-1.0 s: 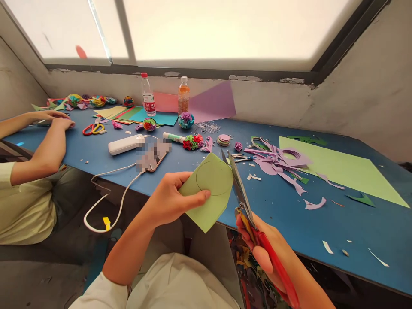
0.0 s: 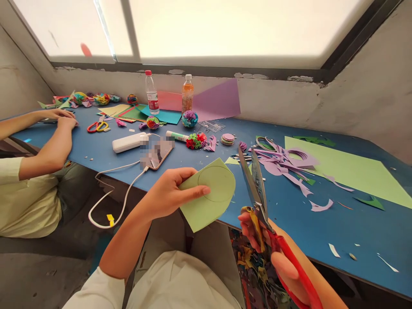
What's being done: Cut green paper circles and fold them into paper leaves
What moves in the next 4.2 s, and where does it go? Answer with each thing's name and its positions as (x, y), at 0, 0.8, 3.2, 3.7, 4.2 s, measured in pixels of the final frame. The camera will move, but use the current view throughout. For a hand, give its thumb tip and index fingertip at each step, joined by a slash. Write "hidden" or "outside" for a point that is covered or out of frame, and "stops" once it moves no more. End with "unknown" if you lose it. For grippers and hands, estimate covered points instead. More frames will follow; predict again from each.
large scissors with red and yellow handles: (265, 227) (271, 194) (220, 236) stops
light green paper circle stack: (213, 187) (226, 190) (199, 192) (202, 194) (202, 197)
left hand: (210, 190)/(203, 191) (197, 198)/(197, 185) (207, 192)/(202, 196) (208, 194)/(200, 198) (208, 196)/(200, 212)
right hand: (263, 234)/(240, 219) (236, 190)/(238, 196) (209, 224)/(201, 236) (216, 243)/(197, 228) (210, 240)/(197, 234)

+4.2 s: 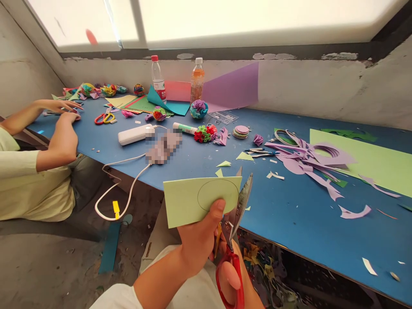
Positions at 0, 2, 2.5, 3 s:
light green paper circle stack: (211, 197) (208, 196) (203, 193) (201, 193)
left hand: (219, 197)/(209, 213) (216, 200)/(209, 205) (211, 199)/(203, 205) (209, 199)/(202, 197)
right hand: (218, 245)/(203, 234) (224, 230)/(214, 238) unknown

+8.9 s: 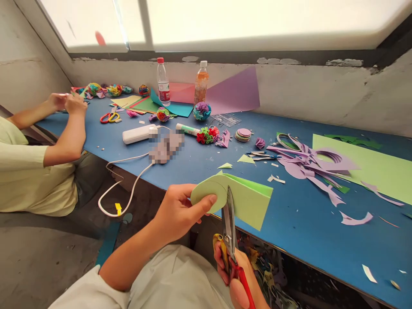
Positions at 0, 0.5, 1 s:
large scissors with red and yellow handles: (231, 251) (225, 238) (221, 227)
light green paper circle stack: (211, 192) (206, 200) (210, 200)
folded light green paper offcut: (251, 201) (239, 202) (245, 201)
left hand: (215, 196)/(210, 209) (210, 195)/(205, 216) (215, 197)/(206, 219)

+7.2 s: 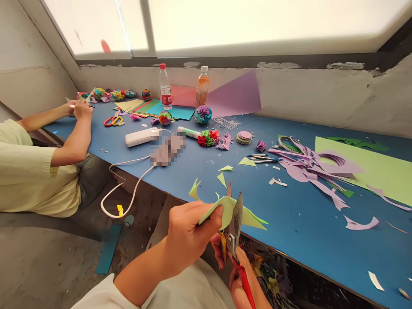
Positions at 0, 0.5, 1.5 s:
light green paper circle stack: (220, 211) (220, 213) (211, 211)
folded light green paper offcut: (252, 219) (251, 220) (240, 216)
left hand: (218, 211)/(204, 233) (217, 212)/(203, 234) (211, 209)/(196, 229)

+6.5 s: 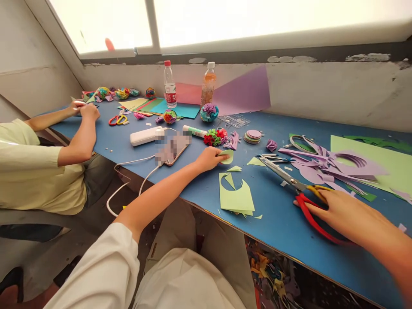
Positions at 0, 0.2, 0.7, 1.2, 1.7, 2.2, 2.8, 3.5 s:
large scissors with red and yellow handles: (303, 191) (300, 195) (312, 202) (312, 202) (312, 202) (312, 202) (348, 205) (366, 204)
light green paper circle stack: (227, 157) (225, 156) (218, 145) (224, 155) (225, 156) (223, 151) (222, 155) (228, 167)
folded light green paper offcut: (236, 196) (236, 196) (232, 195) (274, 182) (330, 165) stops
left hand: (232, 155)/(220, 162) (229, 156)/(224, 158) (222, 144)/(222, 144) (230, 155)/(229, 154) (229, 157)/(228, 156) (227, 152)/(226, 152) (228, 156)/(226, 157) (237, 165)/(225, 163)
right hand: (301, 196)/(314, 201) (305, 198)/(321, 208) (225, 206)/(221, 187) (310, 143)/(343, 123) (227, 215)/(214, 195) (217, 194)/(209, 176) (293, 210)/(283, 189) (233, 164)/(233, 165)

